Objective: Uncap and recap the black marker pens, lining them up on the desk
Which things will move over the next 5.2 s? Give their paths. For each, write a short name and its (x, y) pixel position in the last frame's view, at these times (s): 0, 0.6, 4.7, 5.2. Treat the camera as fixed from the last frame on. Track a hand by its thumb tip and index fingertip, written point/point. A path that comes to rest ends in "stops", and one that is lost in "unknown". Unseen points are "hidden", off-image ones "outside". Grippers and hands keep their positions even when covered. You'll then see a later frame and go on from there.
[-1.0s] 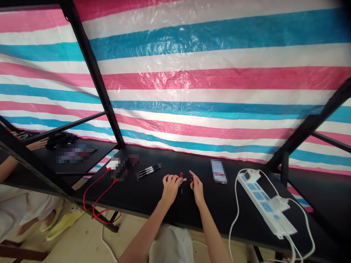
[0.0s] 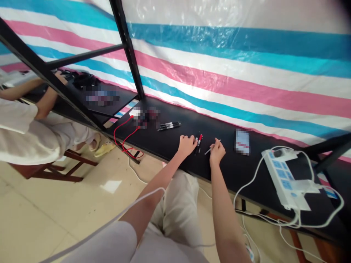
black pen with white label: (170, 128) (170, 128) (193, 133) (198, 136)
thin pen refill: (209, 143) (204, 144) (202, 147) (202, 147)
left hand: (197, 140)/(194, 141) (198, 141)/(195, 142) (193, 136)/(196, 132) (197, 140)/(199, 137)

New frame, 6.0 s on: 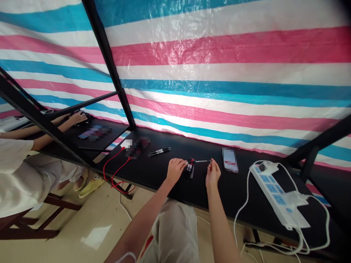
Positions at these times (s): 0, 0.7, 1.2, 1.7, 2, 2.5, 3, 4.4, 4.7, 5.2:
black pen with white label: (160, 153) (160, 153) (160, 153) (160, 153) (160, 153) (160, 153) (162, 152) (187, 160) (173, 155) (182, 166)
thin pen refill: (203, 161) (199, 171) (194, 169) stops
thin pen refill: hidden hidden hidden hidden hidden hidden hidden (202, 163) (206, 167) (205, 172)
left hand: (186, 164)/(187, 162) (183, 162)/(182, 163) (182, 162)/(180, 164) (185, 165)/(182, 166) (186, 166)/(183, 167) (184, 164)/(183, 165) (160, 154)/(160, 151) (189, 165)/(191, 163) (176, 157)/(174, 156) (185, 164)/(181, 166)
right hand: (212, 162)/(210, 160) (202, 159)/(202, 162) (198, 163)/(197, 162) (197, 165)/(195, 163) (197, 165)/(194, 163) (198, 165)/(197, 161) (200, 165)/(198, 162) (211, 163)/(207, 160) (222, 166)/(216, 165) (213, 161)/(209, 163)

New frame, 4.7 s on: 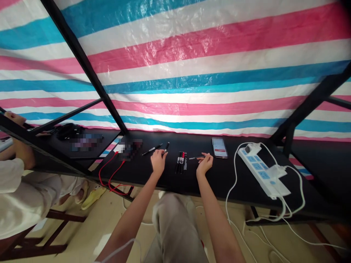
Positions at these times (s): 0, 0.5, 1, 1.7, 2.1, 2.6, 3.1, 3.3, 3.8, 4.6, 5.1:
black pen with white label: (165, 151) (175, 160) stops
thin pen refill: (196, 158) (196, 163) (191, 160) (187, 162) stops
left hand: (167, 153)/(166, 153) (178, 158)/(174, 161) (177, 161)/(174, 163) (176, 161)/(175, 163) (178, 162)/(175, 161) (179, 162)/(175, 161) (178, 161)/(175, 159) (178, 161)/(175, 160) (178, 162)/(175, 160) (176, 160)/(175, 160) (176, 160)/(175, 161)
right hand: (210, 155)/(206, 155) (202, 152)/(200, 153) (194, 154)/(193, 153) (190, 160)/(189, 156) stops

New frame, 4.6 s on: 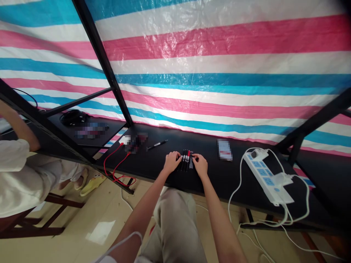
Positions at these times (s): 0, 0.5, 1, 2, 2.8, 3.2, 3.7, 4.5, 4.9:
black pen with white label: (157, 145) (157, 145) (157, 145) (159, 143) (188, 153) (190, 153) (179, 150) (178, 156) (179, 156)
thin pen refill: hidden hidden hidden hidden hidden (199, 154) (202, 156) (196, 160) (194, 160)
left hand: (181, 157)/(180, 157) (181, 157)/(179, 157) (181, 156)/(180, 157) (163, 147)/(160, 141) (191, 154)/(190, 153) (190, 155)/(193, 152) (179, 151)/(179, 152) (178, 156)/(176, 156) (178, 157)/(177, 157)
right hand: (194, 158)/(193, 156) (195, 158)/(193, 155) (195, 158)/(193, 155) (198, 157)/(195, 154) (203, 152)/(193, 152) (201, 153)/(196, 152) (213, 155)/(210, 157) (199, 156)/(202, 151) (197, 158)/(195, 153)

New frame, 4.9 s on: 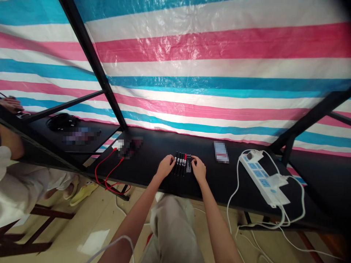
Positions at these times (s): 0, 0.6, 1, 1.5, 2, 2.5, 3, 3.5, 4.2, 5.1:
black pen with white label: (175, 161) (175, 162) (176, 162) (176, 163) (175, 163) (168, 159) (174, 160) (176, 161) (176, 162) (149, 165)
thin pen refill: (191, 164) (190, 164) (191, 164) (191, 165) (191, 165) (197, 160) (197, 158) (198, 160) (198, 160) hidden
left hand: (174, 161)/(174, 162) (175, 162)/(175, 162) (175, 162)/(175, 164) (171, 159)/(171, 161) (174, 162)/(173, 162) (169, 160)/(169, 159) (174, 161)/(174, 161) (175, 163)/(176, 162) (176, 164)/(177, 163) (156, 157)/(157, 154)
right hand: (194, 162)/(192, 157) (192, 162)/(191, 158) (193, 162)/(192, 158) (195, 161)/(194, 160) (193, 161)/(191, 162) (197, 163)/(199, 163) (198, 158)/(195, 157) (199, 160)/(196, 158) (201, 159)/(197, 159) (191, 161)/(192, 157)

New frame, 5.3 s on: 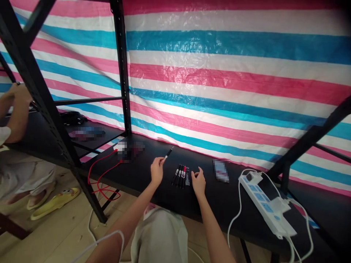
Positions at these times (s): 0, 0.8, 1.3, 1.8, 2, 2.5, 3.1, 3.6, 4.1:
black pen with white label: (177, 174) (177, 173) (161, 163) (164, 158) (175, 161) (178, 164) (172, 155) (159, 158) (160, 156)
thin pen refill: (190, 178) (190, 176) (194, 173) (200, 166) (199, 165) (196, 165) hidden hidden hidden
left hand: (163, 160)/(164, 159) (178, 171)/(174, 169) (162, 166)/(161, 164) (165, 160)/(163, 160) (174, 163)/(173, 162) (177, 165)/(176, 165) (170, 159)/(170, 158) (158, 157)/(157, 157) (161, 158)/(162, 152)
right hand: (194, 172)/(198, 167) (191, 174)/(192, 174) (194, 175)/(195, 175) (200, 167)/(198, 169) (201, 164)/(198, 163) (200, 164)/(197, 163) (193, 167)/(193, 161) (197, 166)/(193, 163) (198, 166)/(195, 162)

